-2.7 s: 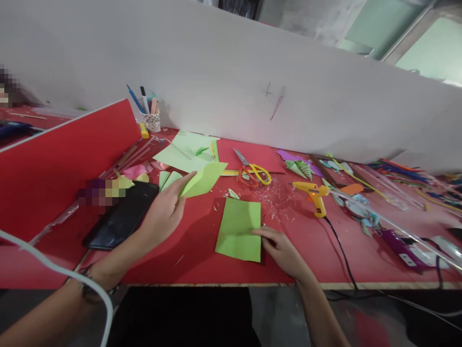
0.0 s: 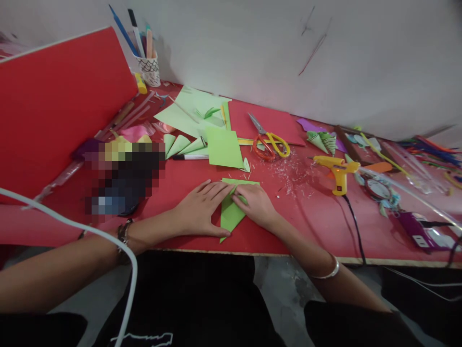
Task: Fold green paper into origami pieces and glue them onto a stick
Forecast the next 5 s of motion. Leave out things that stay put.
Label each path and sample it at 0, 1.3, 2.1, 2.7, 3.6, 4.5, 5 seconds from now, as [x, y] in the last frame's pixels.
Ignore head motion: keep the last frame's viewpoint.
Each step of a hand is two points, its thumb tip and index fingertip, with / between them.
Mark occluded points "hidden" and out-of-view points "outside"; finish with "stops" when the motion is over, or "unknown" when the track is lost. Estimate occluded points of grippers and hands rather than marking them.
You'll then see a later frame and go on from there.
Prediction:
left hand: [230, 236]/[233, 186] [215, 249]/[234, 234] [229, 224]/[228, 213] [229, 238]/[224, 216] [218, 258]/[241, 231] [228, 234]/[233, 208] [221, 239]/[230, 203]

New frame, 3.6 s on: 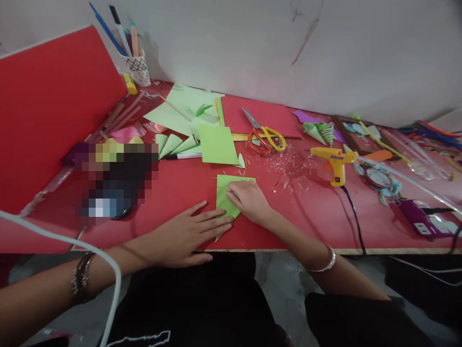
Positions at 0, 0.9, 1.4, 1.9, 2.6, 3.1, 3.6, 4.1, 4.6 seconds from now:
green origami paper sheet: [228, 201] [228, 203] [227, 202] [228, 203] [230, 199] [232, 199] [232, 199] [234, 192] [240, 233]
left hand: [213, 257]/[236, 229] [223, 233]/[228, 206] [217, 238]/[225, 200] [219, 238]/[228, 207] [218, 240]/[228, 208] [217, 236]/[230, 207] [217, 232]/[233, 211] [221, 207]/[230, 197] [218, 203]/[224, 206]

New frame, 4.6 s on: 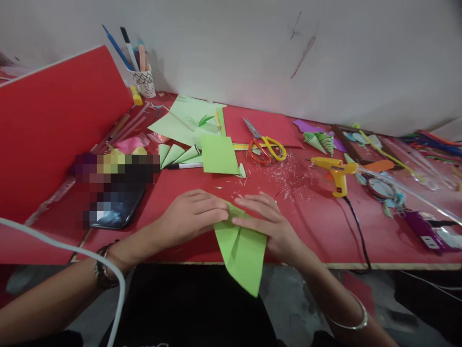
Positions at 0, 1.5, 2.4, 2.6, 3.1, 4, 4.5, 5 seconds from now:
green origami paper sheet: [241, 246] [234, 203] [234, 203] [233, 203] [232, 201] [235, 204] [229, 202] [240, 213]
left hand: [219, 215]/[225, 217] [223, 218]/[208, 218] [216, 224]/[233, 222] [204, 223]/[223, 222] [194, 226]/[213, 220] [191, 226]/[210, 220] [195, 230]/[208, 223] [222, 221]/[226, 216]
right hand: [249, 227]/[234, 218] [237, 214]/[243, 216] [235, 211]/[240, 211] [235, 211]/[240, 211] [228, 226]/[216, 216] [262, 227]/[253, 218] [235, 214]/[230, 198] [253, 199]/[240, 208]

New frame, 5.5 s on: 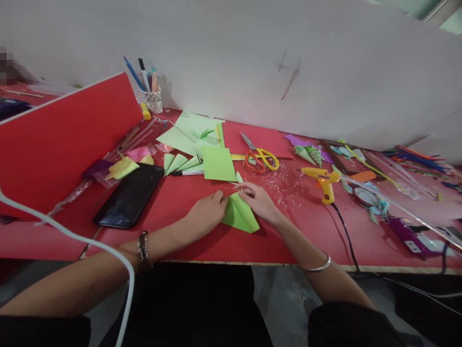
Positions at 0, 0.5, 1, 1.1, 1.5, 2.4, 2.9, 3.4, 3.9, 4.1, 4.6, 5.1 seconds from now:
green origami paper sheet: [238, 213] [237, 216] [236, 215] [234, 215] [233, 217] [223, 212] [225, 213] [228, 213] [228, 212] [227, 212] [229, 202] [226, 227]
narrow green paper strip: hidden hidden hidden hidden [247, 216] [255, 217] [266, 218] [262, 190] [214, 133] [199, 129] [200, 134] [200, 134]
left hand: [221, 207]/[224, 203] [222, 207]/[226, 203] [223, 213]/[232, 204] [223, 214]/[232, 204] [224, 214]/[233, 206] [217, 230]/[244, 222] [217, 239]/[247, 231] [223, 219]/[224, 192] [220, 219]/[220, 202] [220, 219]/[221, 202] [223, 214]/[219, 212] [218, 214]/[216, 224]
right hand: [240, 194]/[235, 191] [241, 199]/[235, 195] [242, 202]/[242, 190] [242, 205]/[241, 190] [250, 210]/[245, 196] [260, 220]/[254, 205] [268, 220]/[262, 208] [267, 196]/[258, 190] [222, 139]/[217, 133] [209, 137]/[204, 126] [226, 148]/[221, 143] [244, 255]/[228, 229]

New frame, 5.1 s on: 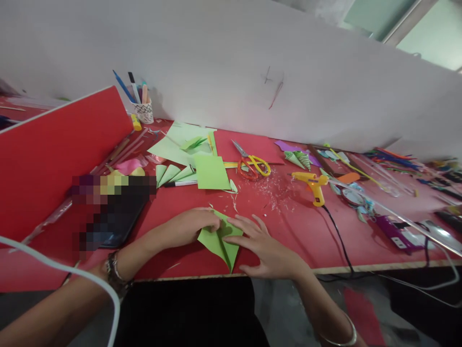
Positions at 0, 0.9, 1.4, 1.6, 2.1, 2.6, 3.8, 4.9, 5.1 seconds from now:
green origami paper sheet: [222, 238] [217, 230] [215, 228] stops
left hand: [214, 225]/[212, 236] [205, 245]/[210, 241] [201, 244]/[197, 245] [201, 237]/[194, 241] [198, 230]/[189, 238] [196, 233]/[187, 235] [191, 240]/[218, 222] stops
right hand: [242, 266]/[225, 239] [233, 242]/[225, 243] [229, 234]/[233, 242] [228, 227]/[232, 237] [225, 220]/[229, 226] [227, 221]/[231, 225] [226, 220]/[230, 223] [204, 254]/[196, 243] [217, 250]/[208, 239]

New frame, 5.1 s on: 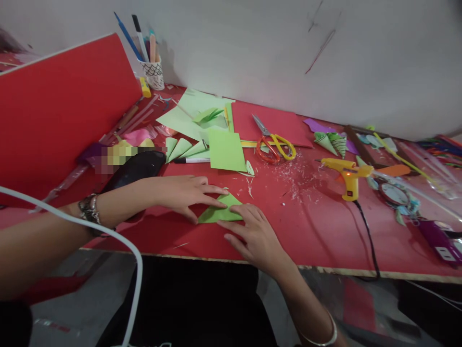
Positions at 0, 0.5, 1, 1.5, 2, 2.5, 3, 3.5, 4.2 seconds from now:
green origami paper sheet: [227, 209] [228, 210] [227, 209] [228, 205] [228, 203] [236, 199] [221, 220] [228, 205] [224, 217]
left hand: [198, 219]/[228, 208] [197, 220]/[227, 208] [199, 221]/[226, 198] [215, 209]/[226, 203] [214, 212]/[225, 179] [225, 202]/[230, 200] [230, 199]/[221, 204] [203, 171]/[204, 167] [222, 208]/[199, 223]
right hand: [227, 235]/[218, 222] [254, 231]/[246, 220] [270, 226]/[261, 219] [240, 212]/[236, 208] [242, 212]/[237, 190] [245, 198]/[238, 187] [236, 204]/[235, 216] [257, 200]/[258, 214] [250, 204]/[248, 212]

